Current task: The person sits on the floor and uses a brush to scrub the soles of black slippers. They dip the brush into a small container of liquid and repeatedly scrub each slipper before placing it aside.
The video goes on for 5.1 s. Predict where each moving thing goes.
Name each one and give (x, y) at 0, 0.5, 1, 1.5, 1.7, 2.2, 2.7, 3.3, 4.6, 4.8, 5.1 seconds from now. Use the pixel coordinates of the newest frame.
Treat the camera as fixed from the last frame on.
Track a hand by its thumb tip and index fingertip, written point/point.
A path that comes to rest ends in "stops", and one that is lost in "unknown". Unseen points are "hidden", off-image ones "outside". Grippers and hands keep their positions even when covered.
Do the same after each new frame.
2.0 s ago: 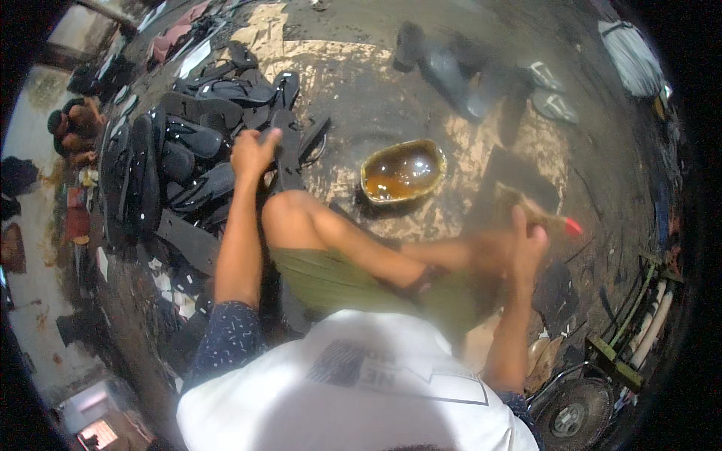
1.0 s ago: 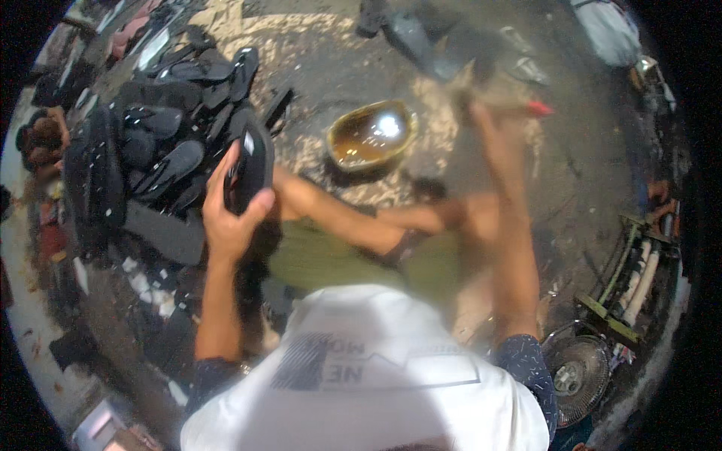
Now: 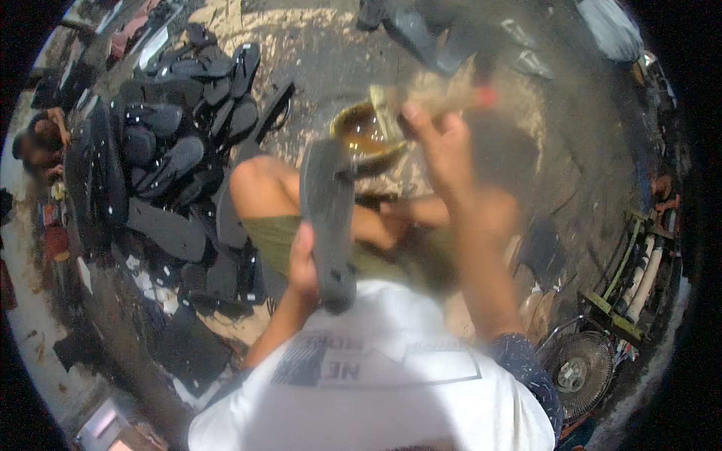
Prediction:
wooden brush with red tip: (434, 106) (360, 191) (332, 112) (568, 192) (537, 171) (447, 138) (522, 164) (425, 136) (390, 213) (431, 158) (480, 191)
black slipper: (329, 223) (279, 131) (327, 160) (482, 85) (512, 90) stops
black slipper: (106, 160) (106, 160) (106, 160) (106, 160) (106, 160) (106, 160) (119, 147) (174, 192) (345, 224) (356, 242) (338, 215)
left hand: (276, 215)/(328, 196) (241, 125)/(296, 110) (283, 120)/(323, 108) (464, 81)/(471, 93) (440, 72)/(430, 63) (364, 114)/(354, 112) (106, 156)/(96, 156) (157, 204)/(151, 182) (297, 183)/(347, 174) (309, 202)/(364, 193) (300, 203)/(350, 195)
right hand: (405, 109)/(401, 107) (324, 205)/(324, 181) (334, 158)/(337, 135) (539, 186)/(541, 174) (514, 161)/(511, 155) (433, 151)/(431, 147) (505, 154)/(494, 157) (418, 149)/(424, 140) (362, 219)/(371, 198) (401, 180)/(406, 162) (441, 195)/(436, 185)

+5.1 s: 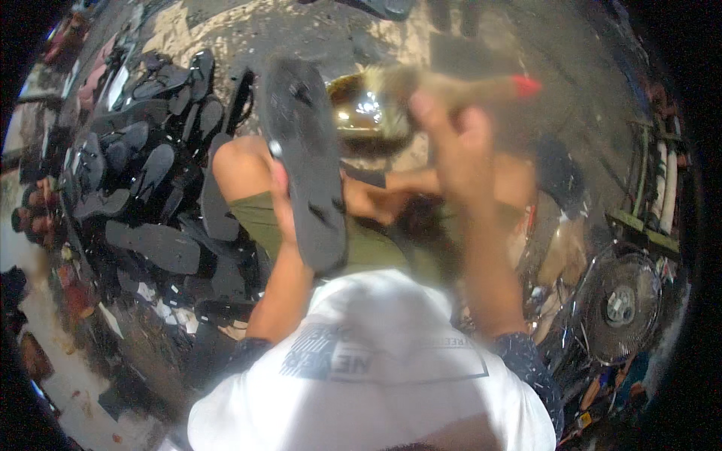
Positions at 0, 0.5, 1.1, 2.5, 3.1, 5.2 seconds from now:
wooden brush with red tip: (453, 90) (361, 143) (409, 177) (375, 102) (399, 114) (570, 186)
black slipper: (307, 167) (303, 108) (378, 99) (424, 8) stops
black slipper: hidden hidden hidden (210, 147) (324, 171) (473, 64)
left hand: (267, 169)/(319, 147) (258, 109)/(315, 89) (351, 74)/(400, 79) (176, 157)/(172, 143) (262, 150)/(304, 125) (437, 35)/(452, 49)
right hand: (408, 104)/(404, 102) (331, 177)/(319, 146) (391, 200)/(391, 174) (368, 106)/(371, 96) (379, 114)/(377, 101) (536, 178)/(542, 162)

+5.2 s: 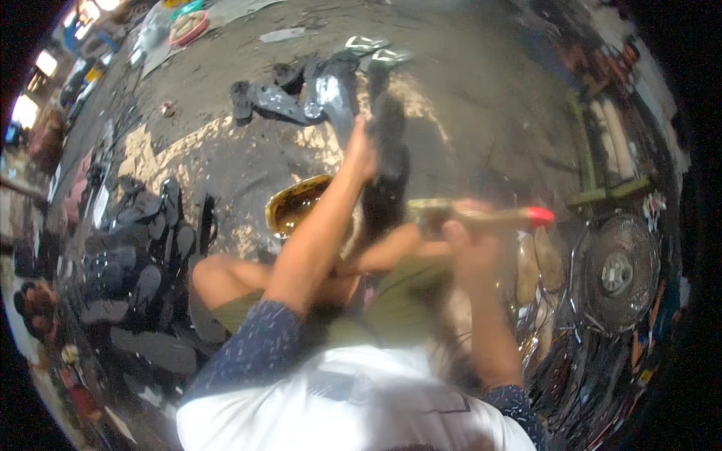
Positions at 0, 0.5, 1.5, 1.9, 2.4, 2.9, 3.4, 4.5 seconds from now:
wooden brush with red tip: (479, 216) (434, 170) (362, 182) (292, 233) (290, 223) (303, 260) (258, 215) (359, 170)
black slipper: (388, 141) (365, 95) (365, 95) hidden hidden hidden hidden hidden
black slipper: hidden (97, 276) (249, 298) (263, 293) (280, 305) (228, 259) (265, 255) (370, 121)
black slipper: hidden hidden (222, 219) (222, 219) (222, 219) (222, 219) (222, 219) (216, 195)
left hand: (353, 126)/(371, 132) (107, 285)/(104, 289) (268, 312)/(218, 278) (220, 274)/(245, 252) (230, 281)/(268, 250) (208, 269)/(233, 237) (225, 248)/(243, 226) (200, 195)/(201, 194)
right hand: (442, 225)/(447, 208) (429, 180)/(431, 182) (368, 181)/(363, 169) (280, 239)/(280, 231) (278, 253)/(276, 233) (282, 268)/(280, 259) (264, 257)/(256, 239) (345, 187)/(348, 177)

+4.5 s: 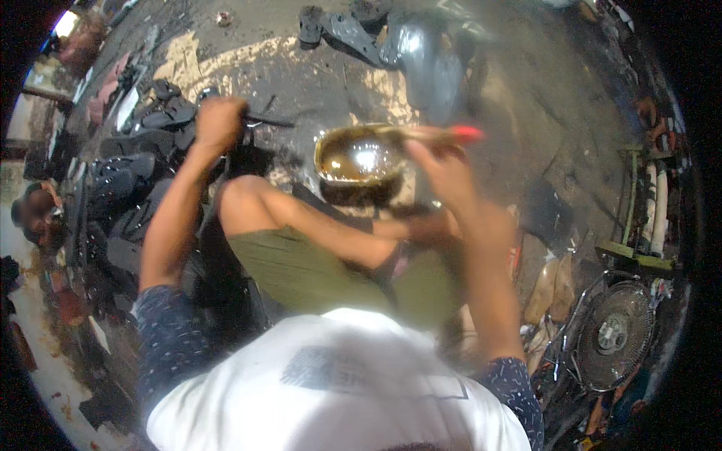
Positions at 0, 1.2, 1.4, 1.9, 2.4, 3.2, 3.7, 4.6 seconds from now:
wooden brush with red tip: (429, 135) (336, 199) (350, 160) (375, 226) (343, 167) (480, 196) (503, 172) (354, 142)
black slipper: (254, 121) (299, 235) (319, 248) (292, 188) (326, 213) (356, 93) (379, 40) (379, 40)
black slipper: (126, 255) (126, 255) (126, 255) (126, 255) (126, 255) (126, 255) (126, 255) (241, 265)
left hand: (235, 117)/(237, 116) (244, 197)/(293, 177) (263, 208)/(310, 191) (257, 196)/(307, 177) (274, 180)/(313, 171) (329, 70)/(354, 73) (178, 161)/(178, 163) (205, 271)/(212, 252)
right hand: (410, 149)/(413, 139) (311, 219)/(309, 197) (329, 200)/(327, 179) (351, 228)/(351, 215) (324, 219)/(318, 194) (429, 215)/(431, 194) (495, 181)/(495, 175) (359, 149)/(361, 138)

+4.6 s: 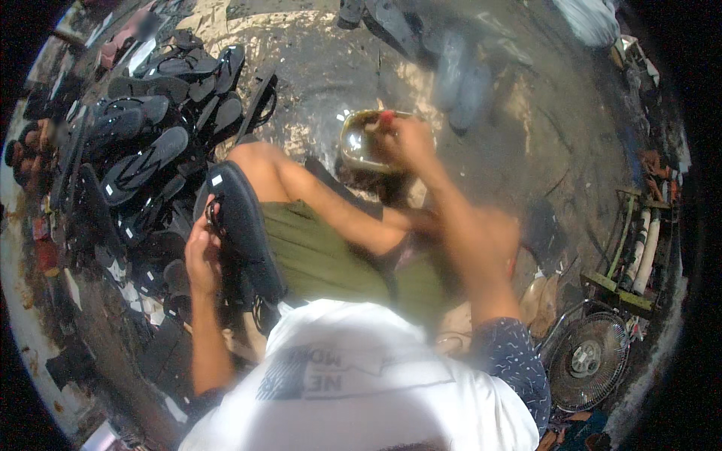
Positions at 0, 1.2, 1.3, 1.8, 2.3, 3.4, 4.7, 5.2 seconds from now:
wooden brush with red tip: (381, 126) (364, 116) (354, 143) (384, 128) (401, 207) (376, 192) (397, 211) (463, 184)
black slipper: (243, 231) (314, 221) (313, 215) (310, 215) (311, 123) (247, 134) (330, 120) (364, 76)
left hand: (205, 232)/(215, 213) (258, 199)/(293, 154) (258, 195)/(289, 151) (251, 188)/(291, 141) (283, 160)/(315, 141) (207, 142)/(256, 101) (303, 95)/(354, 100) (341, 51)/(369, 59)
right hand: (385, 133)/(389, 123) (333, 176)/(335, 153) (336, 182)/(336, 158) (362, 149)/(358, 132) (397, 210)/(376, 200) (364, 191)/(349, 178) (358, 206)/(356, 186) (411, 201)/(422, 178)

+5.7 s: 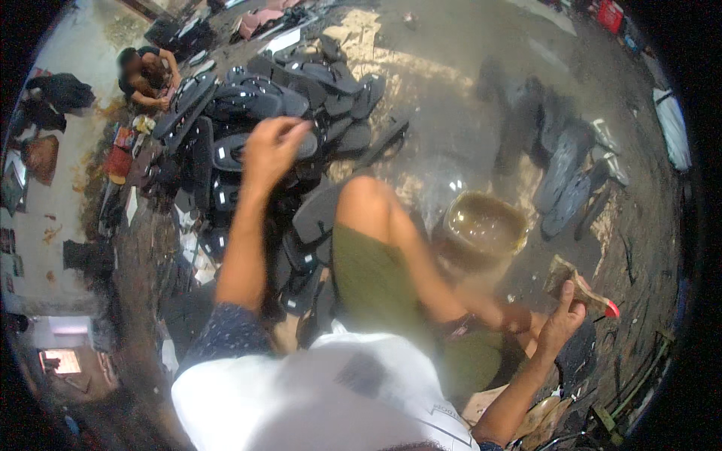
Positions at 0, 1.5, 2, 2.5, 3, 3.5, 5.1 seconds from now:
wooden brush with red tip: (582, 288) (511, 217) (501, 216) (556, 248) (481, 273) (493, 268) (588, 264)
black slipper: (262, 150) (437, 274) (401, 287) (410, 219) (454, 188) (470, 194) (501, 116)
left hand: (303, 127)/(297, 125) (400, 228)/(439, 212) (365, 246)/(421, 246) (373, 205)/(421, 216) (417, 161)/(461, 177) (459, 155)/(492, 181) (386, 249)/(379, 196)
right hand: (568, 283)/(570, 274) (465, 226)/(478, 208) (483, 219)/(491, 211) (551, 254)/(556, 246) (449, 269)/(461, 252) (471, 273)/(469, 260) (585, 266)/(581, 259)

